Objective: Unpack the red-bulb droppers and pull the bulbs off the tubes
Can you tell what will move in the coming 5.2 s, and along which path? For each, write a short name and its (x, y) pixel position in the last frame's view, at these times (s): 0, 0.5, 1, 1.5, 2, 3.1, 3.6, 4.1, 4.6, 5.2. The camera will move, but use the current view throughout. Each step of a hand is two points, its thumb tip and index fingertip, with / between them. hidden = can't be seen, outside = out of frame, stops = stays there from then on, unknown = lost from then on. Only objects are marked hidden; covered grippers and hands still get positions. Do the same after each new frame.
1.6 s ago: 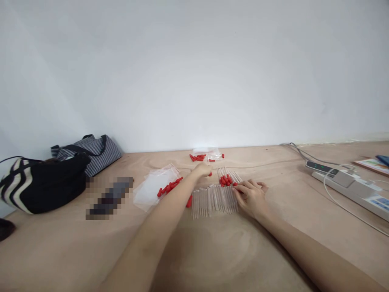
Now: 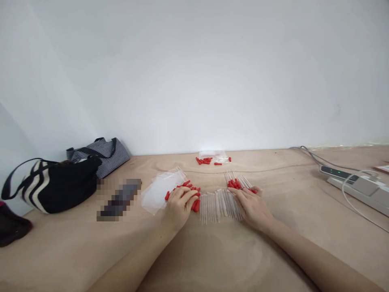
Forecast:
red rubber bulb: (198, 195) (174, 182) hidden hidden hidden hidden hidden hidden hidden hidden
clear glass dropper tube: (232, 195) (235, 204) hidden hidden hidden hidden hidden hidden hidden hidden
red rubber bulb: (256, 193) (256, 193) (256, 192) (256, 191) (255, 182) (214, 207) (212, 209) (169, 184) hidden hidden
clear glass dropper tube: (248, 182) (248, 182) (248, 182) (248, 182) (251, 169) (220, 207) (218, 210) (235, 201) (232, 204) hidden
left hand: (193, 196)/(196, 193) (174, 184)/(173, 185) (172, 181)/(172, 181) (206, 204)/(207, 207) (205, 201)/(206, 204) (212, 206)/(212, 206) (204, 205)/(209, 208) (172, 185)/(168, 185) (165, 182)/(166, 191) (191, 195)/(192, 197)
right hand: (240, 200)/(229, 192) (241, 201)/(232, 197) (239, 196)/(235, 199) (253, 188)/(256, 194) (252, 179)/(252, 189) (221, 208)/(218, 206) (226, 208)/(214, 206) (241, 199)/(230, 195) (233, 201)/(228, 202) (251, 187)/(254, 187)

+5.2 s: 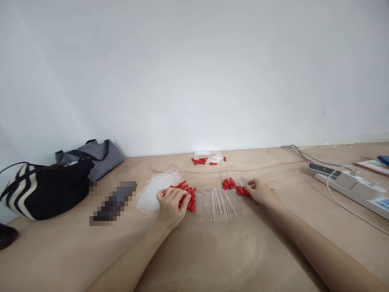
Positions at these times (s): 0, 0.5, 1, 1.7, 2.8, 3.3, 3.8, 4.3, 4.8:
red rubber bulb: (249, 190) (250, 185) (226, 198) (206, 201) (175, 189) hidden hidden hidden hidden
clear glass dropper tube: (241, 182) (241, 180) (215, 189) (214, 198) (233, 199) (230, 202) hidden hidden hidden
red rubber bulb: hidden hidden hidden hidden hidden (246, 190) (247, 191) (245, 189) (247, 181)
clear glass dropper tube: hidden hidden hidden hidden hidden (239, 182) (239, 181) (239, 181) (242, 172)
left hand: (188, 195)/(188, 197) (195, 200)/(196, 203) (210, 206)/(210, 200) (207, 202)/(210, 200) (175, 188)/(177, 187) (162, 188)/(161, 191) (184, 194)/(185, 192) (206, 214)/(210, 205) (206, 214)/(210, 205)
right hand: (246, 185)/(248, 185) (246, 184)/(246, 186) (225, 191)/(226, 186) (219, 202)/(219, 194) (235, 194)/(232, 197) (231, 195)/(226, 195) (247, 185)/(249, 190) (240, 188)/(247, 197) (246, 179)/(247, 184)

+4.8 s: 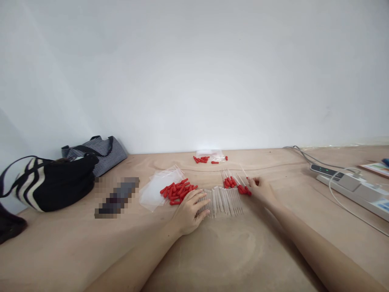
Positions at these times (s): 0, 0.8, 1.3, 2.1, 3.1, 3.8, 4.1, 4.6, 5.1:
red rubber bulb: (249, 180) (212, 204) (209, 201) (210, 208) (165, 186) hidden hidden hidden hidden
clear glass dropper tube: (244, 171) (224, 203) (217, 201) (216, 209) (232, 199) hidden hidden hidden hidden
red rubber bulb: hidden (250, 191) (250, 191) (250, 191) (250, 191) (251, 187) (249, 188) (228, 192) (207, 197)
clear glass dropper tube: hidden (243, 180) (243, 180) (243, 180) (243, 180) (243, 180) (242, 180) (229, 179) (221, 195)
left hand: (207, 211)/(211, 202) (208, 204)/(211, 201) (208, 202)/(210, 198) (203, 205)/(209, 207) (172, 180)/(168, 183) (209, 210)/(212, 207) (209, 211)/(210, 210) (210, 206)/(212, 201) (206, 198)/(208, 197)
right hand: (247, 178)/(248, 183) (218, 205)/(219, 201) (220, 202)/(214, 200) (223, 209)/(208, 205) (236, 197)/(229, 197) (245, 184)/(250, 190) (246, 183)/(249, 192) (231, 186)/(230, 187) (231, 191)/(230, 184)

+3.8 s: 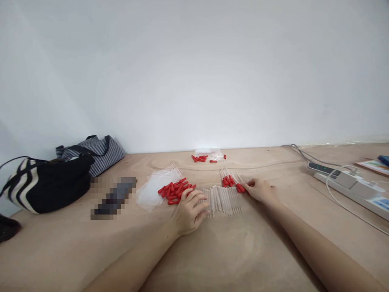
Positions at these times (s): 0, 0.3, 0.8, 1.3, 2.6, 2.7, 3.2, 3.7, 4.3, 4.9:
red rubber bulb: (249, 186) (247, 186) (225, 191) (205, 197) (171, 186) (168, 182) (166, 187) hidden hidden hidden
clear glass dropper tube: (241, 179) (240, 179) (227, 178) (219, 195) (231, 199) (230, 200) (230, 202) hidden hidden hidden
red rubber bulb: hidden hidden hidden hidden hidden hidden hidden (243, 188) (244, 186) (216, 199)
clear glass dropper tube: hidden hidden hidden hidden hidden hidden hidden (238, 179) (238, 178) (225, 194)
left hand: (207, 210)/(210, 207) (207, 210)/(208, 209) (208, 206)/(210, 200) (204, 198)/(206, 196) (178, 183)/(174, 180) (174, 182)/(170, 182) (174, 180)/(172, 184) (188, 188)/(189, 189) (192, 190)/(191, 193) (205, 199)/(205, 193)
right hand: (243, 183)/(248, 188) (244, 182)/(247, 191) (229, 185)/(228, 186) (229, 190)/(228, 183) (234, 194)/(226, 191) (234, 196)/(226, 193) (229, 193)/(226, 195) (242, 182)/(245, 189) (241, 181)/(244, 187) (218, 199)/(224, 197)

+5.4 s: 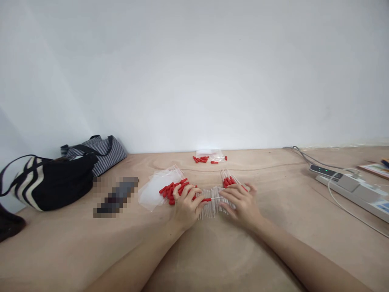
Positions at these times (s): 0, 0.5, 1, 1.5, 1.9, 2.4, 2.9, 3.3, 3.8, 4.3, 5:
red rubber bulb: (207, 200) (210, 206) (208, 203) (170, 185) (172, 195) hidden hidden hidden hidden hidden hidden
clear glass dropper tube: (217, 199) (216, 206) (214, 204) (230, 198) (228, 201) hidden hidden hidden hidden hidden hidden
red rubber bulb: hidden (244, 190) (244, 190) (244, 190) (244, 190) (244, 190) (244, 190) (242, 189) (244, 187) (236, 189) hidden
clear glass dropper tube: hidden hidden hidden hidden hidden hidden (237, 181) (238, 179) (241, 175) (225, 184) (212, 214)
row of clear glass tubes: (213, 203) (213, 203) (213, 203) (213, 203) (213, 203) (213, 203) (214, 200) (213, 196) stops
left hand: (207, 200)/(205, 200) (209, 204)/(208, 205) (208, 201)/(206, 203) (176, 183)/(176, 181) (177, 198)/(174, 198) (186, 195)/(186, 192) (241, 244)/(250, 230) (243, 230)/(249, 214) (240, 209)/(245, 201) (220, 194)/(224, 191) (209, 204)/(214, 208)
right hand: (221, 201)/(220, 195) (220, 206)/(212, 206) (220, 204)/(207, 202) (234, 194)/(223, 185) (232, 196)/(224, 195) (227, 195)/(223, 195) (242, 184)/(245, 189) (242, 183)/(244, 192) (244, 179)/(244, 186) (230, 189)/(230, 194) (212, 219)/(221, 219)

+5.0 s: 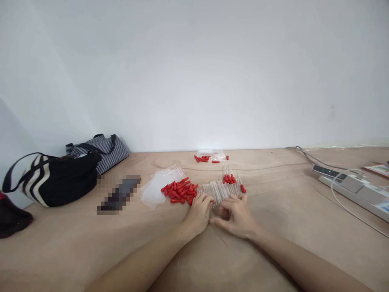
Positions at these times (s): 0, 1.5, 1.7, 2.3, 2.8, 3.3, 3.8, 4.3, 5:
red rubber bulb: hidden (202, 206) (196, 196) (164, 187) hidden hidden hidden hidden hidden
clear glass dropper tube: (213, 213) (210, 207) (222, 194) (212, 195) hidden hidden hidden hidden hidden
red rubber bulb: (243, 189) (243, 189) (243, 189) (243, 189) (243, 189) (243, 189) (243, 190) (236, 188) (204, 207)
clear glass dropper tube: (239, 178) (239, 178) (239, 178) (239, 178) (239, 178) (239, 178) (240, 180) (232, 175) (213, 206)
left hand: (210, 203)/(215, 207) (202, 205)/(202, 208) (193, 196)/(197, 195) (169, 185)/(167, 183) (165, 181)/(166, 180) (218, 225)/(226, 212) (211, 206)/(220, 199) (212, 201)/(216, 198) (206, 208)/(205, 208)
right hand: (213, 218)/(222, 217) (226, 210)/(213, 206) (232, 201)/(222, 193) (216, 192)/(212, 194) (219, 190)/(218, 190) (247, 184)/(248, 188) (241, 185)/(245, 191) (235, 185)/(236, 193) (217, 209)/(211, 202)

